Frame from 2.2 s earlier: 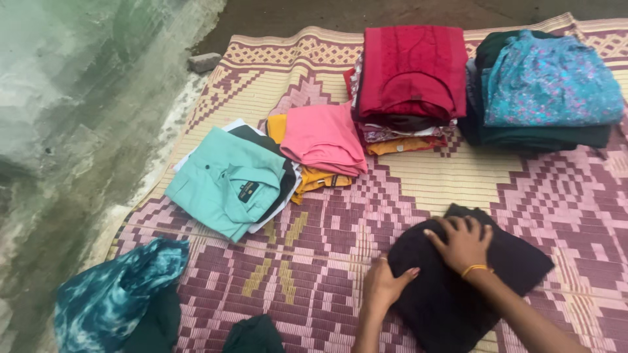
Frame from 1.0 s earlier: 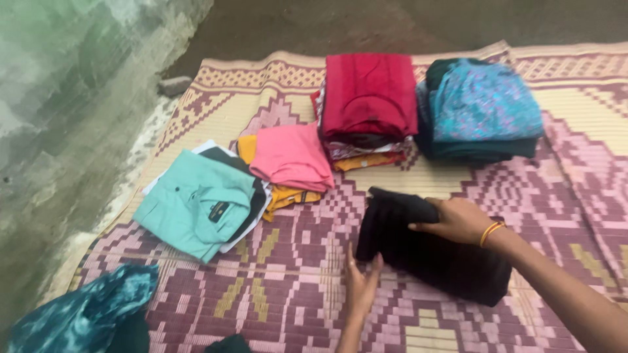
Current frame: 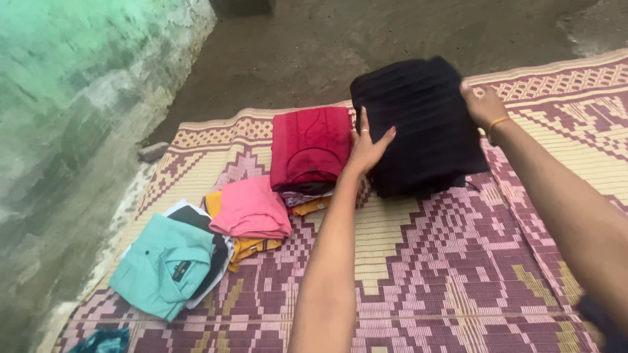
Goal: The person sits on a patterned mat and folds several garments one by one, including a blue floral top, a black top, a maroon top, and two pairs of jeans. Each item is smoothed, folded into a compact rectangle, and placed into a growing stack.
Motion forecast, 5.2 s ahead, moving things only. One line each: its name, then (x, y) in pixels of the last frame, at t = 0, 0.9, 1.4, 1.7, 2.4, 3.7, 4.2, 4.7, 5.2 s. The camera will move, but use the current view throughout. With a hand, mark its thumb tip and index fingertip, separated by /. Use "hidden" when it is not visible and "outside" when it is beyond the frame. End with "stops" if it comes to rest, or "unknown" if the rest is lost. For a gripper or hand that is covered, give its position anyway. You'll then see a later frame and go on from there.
black ribbed garment: (420, 126) (421, 169) stops
maroon lace-up pants: hidden hidden hidden hidden outside outside outside outside (412, 287)
left hand: (395, 129)/(359, 108) (468, 248)/(450, 205) (615, 302)/(594, 250) outside outside outside outside outside/(610, 256) (385, 269)/(382, 247)
right hand: (461, 90)/(481, 96) (478, 230)/(492, 199) outside outside outside outside outside outside (437, 293)/(439, 258)

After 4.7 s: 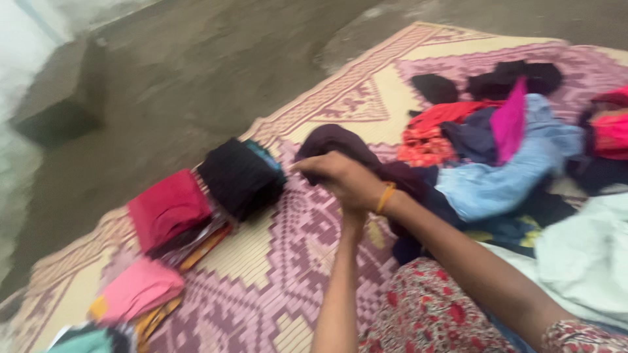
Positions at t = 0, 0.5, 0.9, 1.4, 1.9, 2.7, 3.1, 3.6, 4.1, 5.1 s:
maroon lace-up pants: (358, 157) (264, 250) (257, 283) (301, 302) (283, 198) (310, 279) (309, 276) (300, 290) (277, 298) (247, 306)
left hand: (363, 184)/(355, 174) (229, 245)/(239, 238) (178, 329)/(199, 313) (264, 304)/(272, 308) (160, 224)/(149, 222) (252, 331)/outside (251, 334)/(241, 334) (225, 314)/(217, 307) (235, 291)/(238, 273) (196, 283)/(184, 269)
right hand: (325, 183)/(301, 165) (273, 243)/(272, 224) (263, 255)/(250, 234) (271, 293)/(264, 284) (318, 146)/(309, 131) outside/(334, 347) (344, 347)/(332, 344) outside (254, 280)/(247, 260) (280, 315)/(266, 292)

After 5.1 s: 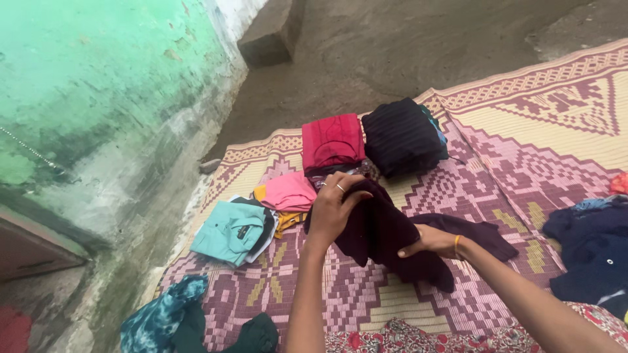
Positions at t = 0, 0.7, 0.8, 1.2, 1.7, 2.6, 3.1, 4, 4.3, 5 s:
maroon lace-up pants: (383, 233) (394, 226) (395, 225) (394, 230) (392, 228) (412, 223) (415, 222) (386, 240) (388, 244) (386, 248)
left hand: (367, 193)/(361, 178) (352, 189)/(341, 175) (351, 188)/(341, 174) (374, 183)/(368, 169) (354, 184)/(347, 172) (315, 256)/(313, 247) (352, 253)/(342, 242) (370, 288)/(372, 274) (372, 297)/(368, 280) (366, 296)/(360, 280)
right hand: (400, 256)/(389, 235) (432, 221)/(438, 208) (436, 227)/(443, 210) (421, 257)/(416, 232) (438, 251)/(438, 238) (435, 257)/(426, 242) (429, 255)/(426, 241) (413, 273)/(398, 258) (419, 278)/(411, 254) (439, 229)/(456, 226)

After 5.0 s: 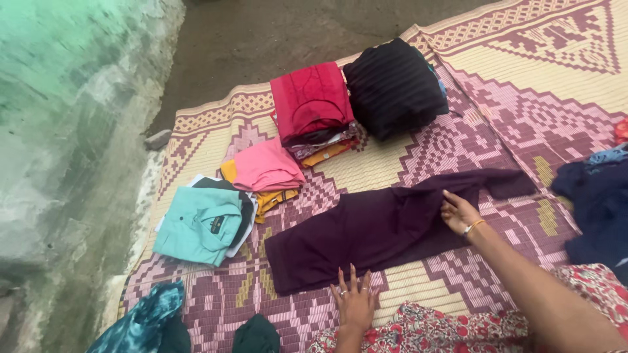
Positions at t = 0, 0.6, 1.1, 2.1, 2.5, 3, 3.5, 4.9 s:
maroon lace-up pants: (388, 226) (382, 229) (384, 232) (388, 230) (406, 229) (396, 234) (399, 233) (390, 245)
left hand: (378, 289)/(367, 270) (365, 281)/(344, 271) (405, 282)/(389, 264) (410, 272)/(381, 263) (392, 269)/(373, 257) (393, 280)/(388, 271) (409, 287)/(407, 258) (366, 258)/(350, 259)
right hand: (446, 202)/(461, 195) (464, 220)/(469, 217) (493, 191)/(494, 200) (498, 153)/(497, 159) (551, 157)/(546, 159) (550, 208)/(571, 196) (554, 199)/(572, 189) (457, 256)/(455, 236)

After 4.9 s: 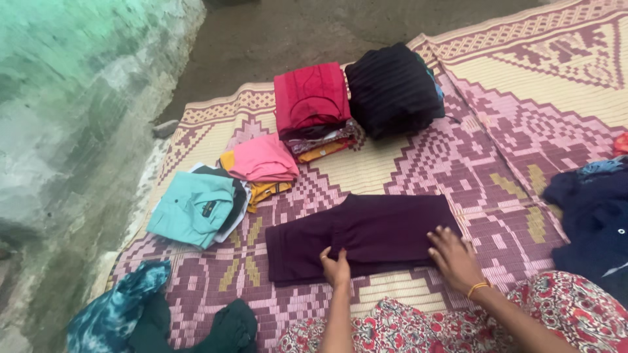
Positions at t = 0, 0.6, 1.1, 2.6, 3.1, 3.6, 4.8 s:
maroon lace-up pants: (368, 235) (388, 228) (419, 229) (403, 232) (399, 164) (393, 57) (392, 77)
left hand: (344, 247)/(329, 248) (385, 262)/(372, 241) (389, 238)/(391, 235) (377, 236)/(362, 217) (368, 162)/(352, 133) (360, 63)/(340, 65) (424, 115)/(410, 93)
right hand: (430, 250)/(431, 231) (464, 229)/(475, 220) (462, 199)/(462, 181) (412, 229)/(430, 189) (406, 160)/(404, 138) (397, 37)/(402, 24) (425, 107)/(429, 82)

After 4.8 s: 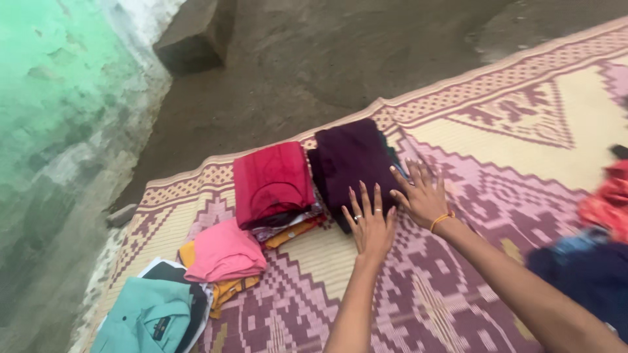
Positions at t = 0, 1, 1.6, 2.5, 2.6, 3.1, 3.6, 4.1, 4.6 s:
light blue patterned jeans: hidden outside outside outside outside (395, 284) (380, 297) (394, 306) (384, 343)
left hand: (395, 209)/(376, 185) outside/(622, 265) outside (439, 218)/(434, 202) (403, 217)/(388, 197) (278, 258)/(268, 246) (345, 306)/(342, 296) (410, 330)/(403, 316) (328, 317)/(348, 305)
right hand: (394, 194)/(395, 168) outside outside (533, 296)/(562, 252) (525, 302)/(565, 258) (425, 246)/(416, 229) (443, 321)/(446, 286) (384, 313)/(381, 298) outside

